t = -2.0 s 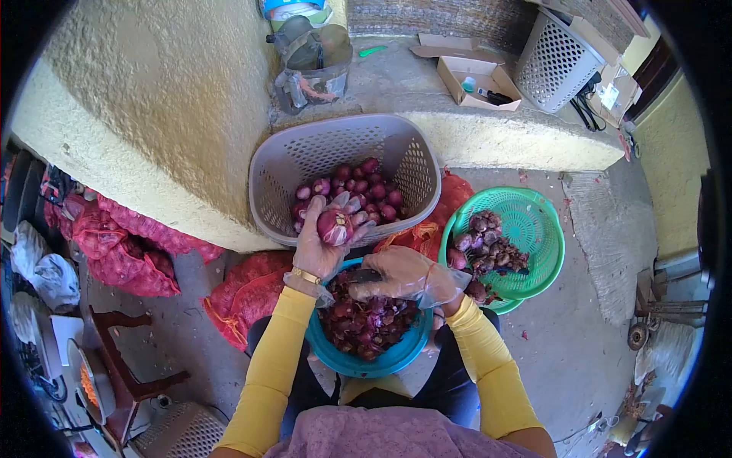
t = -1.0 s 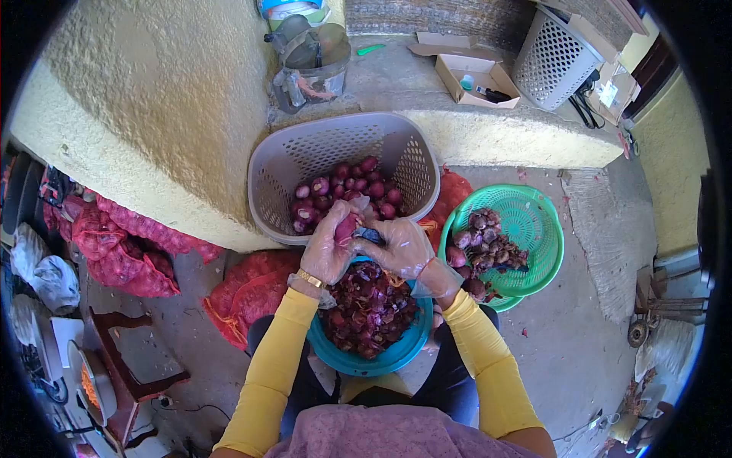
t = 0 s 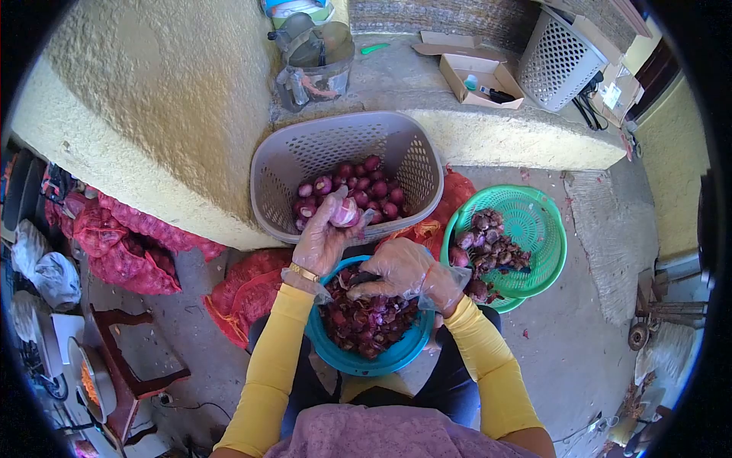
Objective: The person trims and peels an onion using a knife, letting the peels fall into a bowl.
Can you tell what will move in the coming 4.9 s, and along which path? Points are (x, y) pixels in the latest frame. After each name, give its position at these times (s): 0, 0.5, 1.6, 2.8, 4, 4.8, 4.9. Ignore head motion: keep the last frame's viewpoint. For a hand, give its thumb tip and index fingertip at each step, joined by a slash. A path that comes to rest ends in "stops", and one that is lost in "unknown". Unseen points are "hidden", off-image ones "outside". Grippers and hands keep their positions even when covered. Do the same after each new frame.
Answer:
red onion: (343, 213) (341, 220) (355, 226) (340, 217) (355, 223) (337, 216) (342, 218)
small dark-handled knife: (364, 277) (366, 273) (375, 235) (371, 277) (381, 233) (393, 228) (386, 230)
left hand: (327, 197)/(343, 191) (327, 196)/(343, 183) (351, 207)/(374, 200) (314, 192)/(334, 188) (344, 210)/(346, 197) (323, 199)/(342, 185) (330, 202)/(349, 187)
right hand: (357, 296)/(367, 278) (362, 292)/(378, 267) (360, 249)/(386, 242) (370, 305)/(382, 275) (364, 243)/(365, 226) (368, 243)/(377, 226) (360, 242)/(368, 222)

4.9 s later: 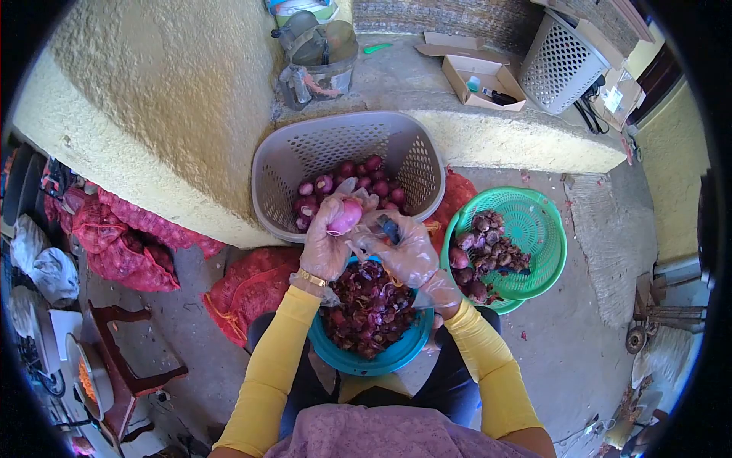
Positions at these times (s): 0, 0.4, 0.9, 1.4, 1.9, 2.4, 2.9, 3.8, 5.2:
red onion: (343, 215) (350, 218) (359, 217) (357, 219) (361, 227) (327, 208) (329, 207) (337, 207) (346, 212)
small dark-handled knife: (387, 228) (384, 228) (393, 223) (393, 226) (398, 224) (374, 248) (374, 225) (367, 231) (361, 232)
left hand: (332, 199)/(351, 185) (342, 204)/(350, 190) (371, 226)/(363, 199) (364, 226)/(355, 199) (365, 218)/(371, 203) (298, 185)/(338, 178) (305, 187)/(333, 176) (309, 191)/(341, 174) (322, 198)/(346, 179)
right hand: (360, 239)/(369, 220) (363, 233)/(361, 226) (370, 227)/(369, 222) (372, 230)/(369, 223) (376, 232)/(376, 234) (359, 261)/(363, 245) (374, 239)/(366, 232) (368, 242)/(370, 196) (354, 240)/(370, 184)

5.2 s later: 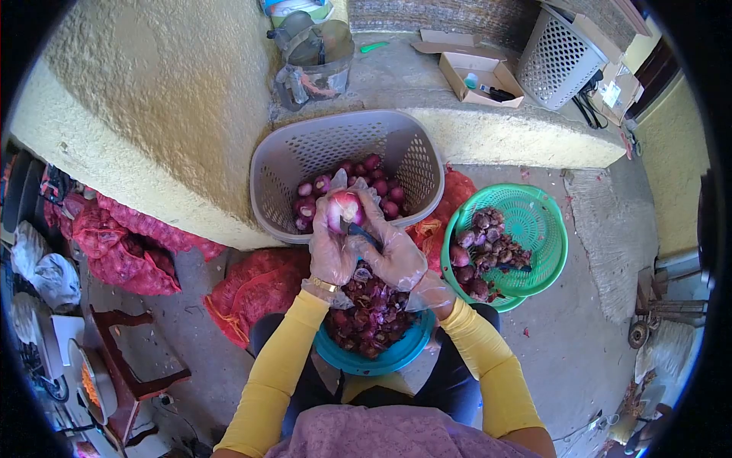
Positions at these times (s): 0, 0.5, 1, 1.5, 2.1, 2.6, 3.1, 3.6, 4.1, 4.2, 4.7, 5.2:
red onion: (344, 212) (347, 218) (347, 222) (345, 216) (338, 220) (337, 219) (336, 221) (343, 226) (346, 211) (346, 211) (344, 220) (339, 220)
small dark-handled knife: (360, 232) (364, 235) (365, 237) (363, 231) (360, 236) (357, 234) (354, 236) (362, 239) (366, 225) (365, 227) (369, 223) (361, 260)
left hand: (320, 199)/(344, 179) (322, 202)/(350, 185) (328, 202)/(359, 195) (320, 202)/(339, 187) (321, 196)/(336, 182) (316, 196)/(326, 177) (315, 197)/(333, 180) (326, 196)/(356, 189) (321, 199)/(347, 183) (318, 199)/(333, 185) (312, 195)/(347, 191) (309, 188)/(331, 186)
right hand: (353, 241)/(368, 183) (361, 249)/(360, 199) (360, 249)/(358, 198) (356, 243)/(358, 192) (354, 248)/(350, 195) (348, 245)/(353, 190) (349, 247)/(350, 196) (358, 251)/(354, 208) (358, 236)/(362, 190) (356, 238)/(360, 193) (364, 238)/(358, 196) (369, 273)/(354, 251)

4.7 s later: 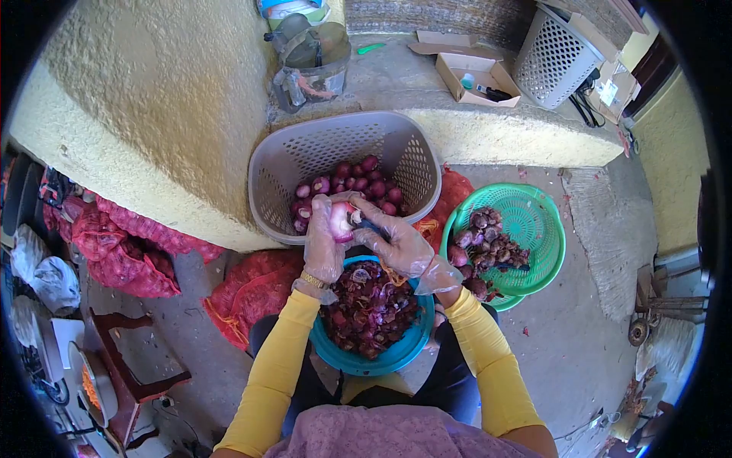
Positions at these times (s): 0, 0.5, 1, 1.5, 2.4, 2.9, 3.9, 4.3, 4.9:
red onion: (342, 221) (337, 221) (336, 221) (349, 236) stops
small dark-handled knife: (366, 223) (358, 261) (373, 263) (379, 235) (379, 240) (376, 236) (375, 236) (374, 237) (375, 245)
left hand: (309, 197)/(344, 193) (307, 189)/(328, 187) (313, 187)/(338, 190) (348, 205)/(365, 218) (350, 208)/(366, 225) (351, 209)/(365, 218) (346, 204)/(357, 213) (349, 207)/(361, 217) (347, 207)/(359, 223)
right hand: (361, 238)/(355, 196) (367, 273)/(352, 252) (376, 266)/(371, 269) (365, 257)/(386, 238) (363, 251)/(368, 239) (364, 254)/(381, 237) (365, 253)/(379, 239) (362, 249)/(380, 237) (359, 256)/(371, 245)

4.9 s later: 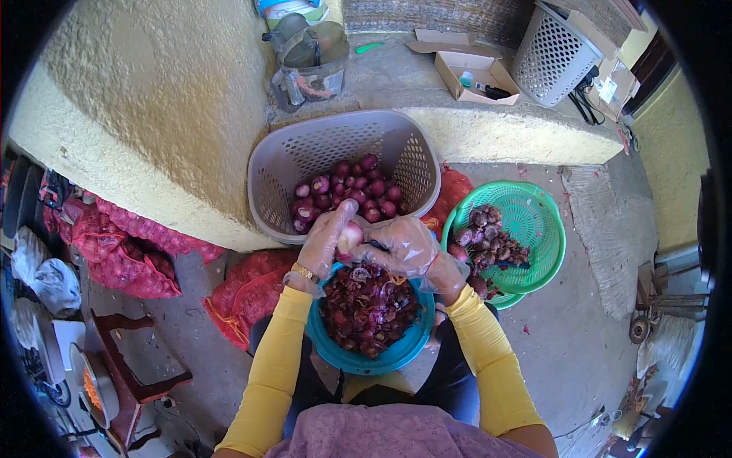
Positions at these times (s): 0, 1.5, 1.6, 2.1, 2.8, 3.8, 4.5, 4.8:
red onion: (349, 237) (328, 231) (327, 232) (340, 237) (332, 232) (347, 241) (352, 231) (340, 219)
small dark-handled knife: (374, 244) (366, 272) (364, 267) (376, 236) (381, 233) (370, 239) (381, 226) (395, 244)
left hand: (347, 206)/(359, 222) (306, 190)/(340, 212) (307, 189)/(342, 209) (324, 192)/(368, 201) (314, 189)/(360, 193) (332, 205)/(354, 209) (325, 204)/(355, 196) (321, 194)/(345, 185)
right hand: (359, 254)/(371, 244) (356, 295)/(376, 271) (354, 290)/(372, 264) (359, 239)/(358, 226) (359, 248)/(358, 232) (363, 249)/(365, 226) (362, 229)/(362, 219) (379, 208)/(374, 213)

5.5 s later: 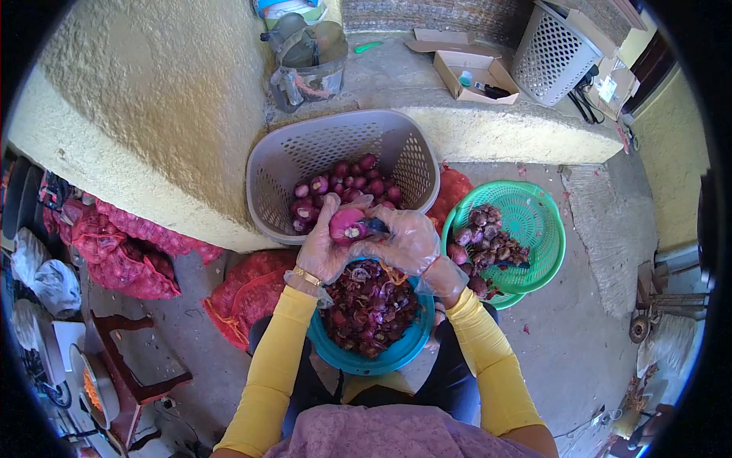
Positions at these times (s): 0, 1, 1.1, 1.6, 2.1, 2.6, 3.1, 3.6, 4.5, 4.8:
red onion: (347, 226) (344, 227) (344, 227) (342, 225) (341, 229) (343, 229) (337, 225) (338, 213) (348, 221) (349, 221)
small dark-handled knife: (373, 226) (367, 230) (368, 229) (373, 225) (364, 228) (371, 227) (366, 249) (366, 255) (375, 229) (373, 230)
left hand: (328, 195)/(366, 199) (323, 196)/(359, 202) (322, 198)/(356, 202) (322, 200)/(352, 191) (326, 208)/(340, 210) (332, 208)/(339, 212) (320, 199)/(337, 203) (317, 195)/(343, 182) (332, 198)/(362, 191) (332, 202)/(362, 191)
right hand: (359, 252)/(367, 214) (353, 250)/(362, 214) (352, 250)/(360, 213) (354, 236)/(371, 225) (348, 244)/(363, 225) (356, 232)/(365, 234) (359, 266)/(373, 249) (361, 276)/(366, 256) (361, 244)/(378, 230) (359, 242)/(376, 231)

